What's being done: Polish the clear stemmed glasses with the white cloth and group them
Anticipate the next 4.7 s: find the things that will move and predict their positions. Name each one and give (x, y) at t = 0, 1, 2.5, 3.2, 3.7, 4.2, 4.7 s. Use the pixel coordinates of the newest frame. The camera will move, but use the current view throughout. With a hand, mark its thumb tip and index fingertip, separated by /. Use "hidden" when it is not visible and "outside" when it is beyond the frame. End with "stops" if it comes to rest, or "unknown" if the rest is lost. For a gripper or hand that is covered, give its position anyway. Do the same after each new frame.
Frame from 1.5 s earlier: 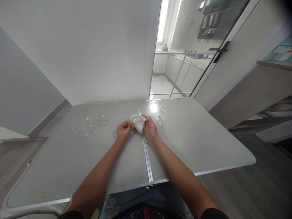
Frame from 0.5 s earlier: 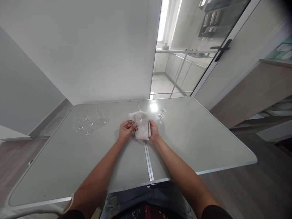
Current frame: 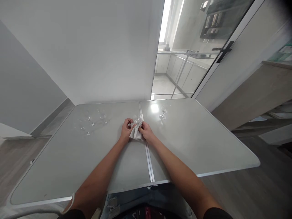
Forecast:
white cloth: (136, 132) (136, 129) (142, 125) (140, 123) (141, 129) (141, 126) (141, 129)
clear stemmed glass: (136, 122) (130, 121) (129, 121) (128, 120) (130, 120) stops
left hand: (136, 124)/(132, 123) (131, 122)/(129, 116) (126, 121)/(126, 115) (125, 122)/(120, 114) (128, 123)/(123, 115) stops
right hand: (136, 127)/(136, 124) (135, 129)/(136, 128) (146, 119)/(144, 121) (140, 124)/(145, 123) stops

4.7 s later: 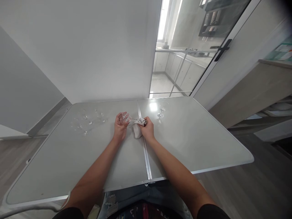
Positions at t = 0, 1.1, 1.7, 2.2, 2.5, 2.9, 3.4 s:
white cloth: (138, 128) (141, 140) (152, 129) (177, 125) (175, 124) (175, 123) (176, 136)
clear stemmed glass: (128, 119) (130, 120) (153, 114) (178, 112) (174, 111) stops
left hand: (128, 122)/(122, 114) (129, 123)/(124, 114) (128, 126)/(130, 113) (128, 121)/(133, 118) (128, 121)/(133, 118) (128, 122)/(133, 119) (117, 119)/(116, 118)
right hand: (139, 123)/(143, 123) (137, 127)/(134, 124) (152, 116)/(151, 117) (177, 113)/(176, 115) (174, 113)/(173, 115) (173, 112)/(172, 114) (175, 125)/(174, 126)

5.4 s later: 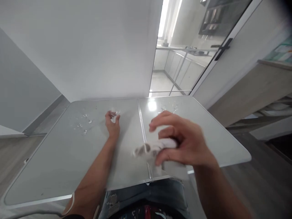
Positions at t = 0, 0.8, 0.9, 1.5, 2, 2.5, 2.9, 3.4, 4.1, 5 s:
white cloth: (160, 152) (149, 116) (146, 117) (142, 123) (142, 123) (144, 122) (143, 122) (143, 120) (142, 123) (145, 121)
clear stemmed glass: (114, 116) (133, 118) (135, 119) (137, 122) (137, 123) (138, 123) stops
left hand: (119, 115)/(111, 111) (132, 122)/(129, 116) (133, 123)/(130, 116) (136, 127)/(134, 119) (136, 128)/(134, 121) (136, 127)/(134, 120) (137, 127)/(135, 121) (137, 126)/(134, 119) (137, 128)/(135, 120) (135, 124)/(136, 119)
right hand: (160, 168)/(156, 138) (151, 118)/(153, 114) (149, 120)/(150, 114) (146, 127)/(142, 110) (147, 126)/(141, 112) (149, 125)/(143, 113) (148, 126)/(140, 114) (149, 124)/(144, 110) (147, 127)/(139, 114) (150, 124)/(143, 112)

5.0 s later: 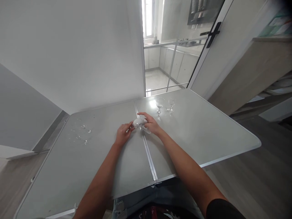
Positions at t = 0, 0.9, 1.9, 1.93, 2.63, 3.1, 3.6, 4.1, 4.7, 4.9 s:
white cloth: (141, 123) (138, 127) (142, 127) (142, 127) (135, 133) (137, 130) (146, 122) (143, 122) (133, 124) (135, 125)
clear stemmed glass: (136, 124) (132, 121) (132, 120) (132, 120) (137, 124) (140, 123) (142, 124) (137, 123) (128, 120) (131, 122)
left hand: (133, 128)/(134, 122) (131, 125)/(132, 129) (129, 125)/(130, 129) (129, 125)/(130, 129) (135, 133)/(134, 138) (134, 134)/(131, 136) (136, 129)/(135, 134) (134, 126)/(136, 128) (132, 126)/(133, 130) (133, 129)/(136, 129)
right hand: (147, 126)/(139, 114) (142, 124)/(136, 116) (143, 118)/(137, 114) (142, 119)/(137, 114) (138, 130)/(136, 123) (138, 121)/(139, 119) (157, 112)/(152, 115) (151, 114)/(147, 116) (132, 127)/(134, 123) (133, 129)/(134, 120)

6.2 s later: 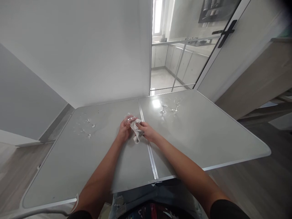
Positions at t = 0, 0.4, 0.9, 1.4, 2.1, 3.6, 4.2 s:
white cloth: (136, 130) (136, 130) (136, 124) (136, 124) (141, 120) stops
clear stemmed glass: (131, 120) (131, 121) (131, 120) (130, 121) (125, 120) (129, 125) (130, 126)
left hand: (130, 123)/(132, 117) (130, 122)/(133, 117) (132, 122)/(133, 116) (132, 124)/(131, 116) (126, 121)/(121, 115) (136, 123)/(134, 123) (136, 124)/(134, 123)
right hand: (135, 124)/(135, 128) (133, 127)/(134, 128) (135, 128)/(136, 126) (135, 128)/(136, 126) (143, 119)/(141, 115) (141, 121)/(141, 119) (142, 120)/(141, 118)

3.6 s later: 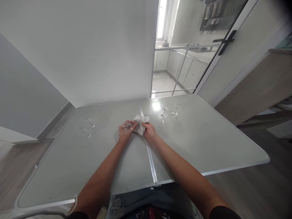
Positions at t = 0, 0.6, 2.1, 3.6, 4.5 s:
white cloth: (141, 124) (142, 123) (144, 133) (178, 129) (184, 130)
clear stemmed glass: (130, 127) (131, 127) (129, 124) (177, 116) (184, 118)
right hand: (142, 123)/(142, 120) (143, 122)/(143, 120) (145, 125)/(142, 127) (176, 120)/(178, 118) (182, 124)/(186, 121)

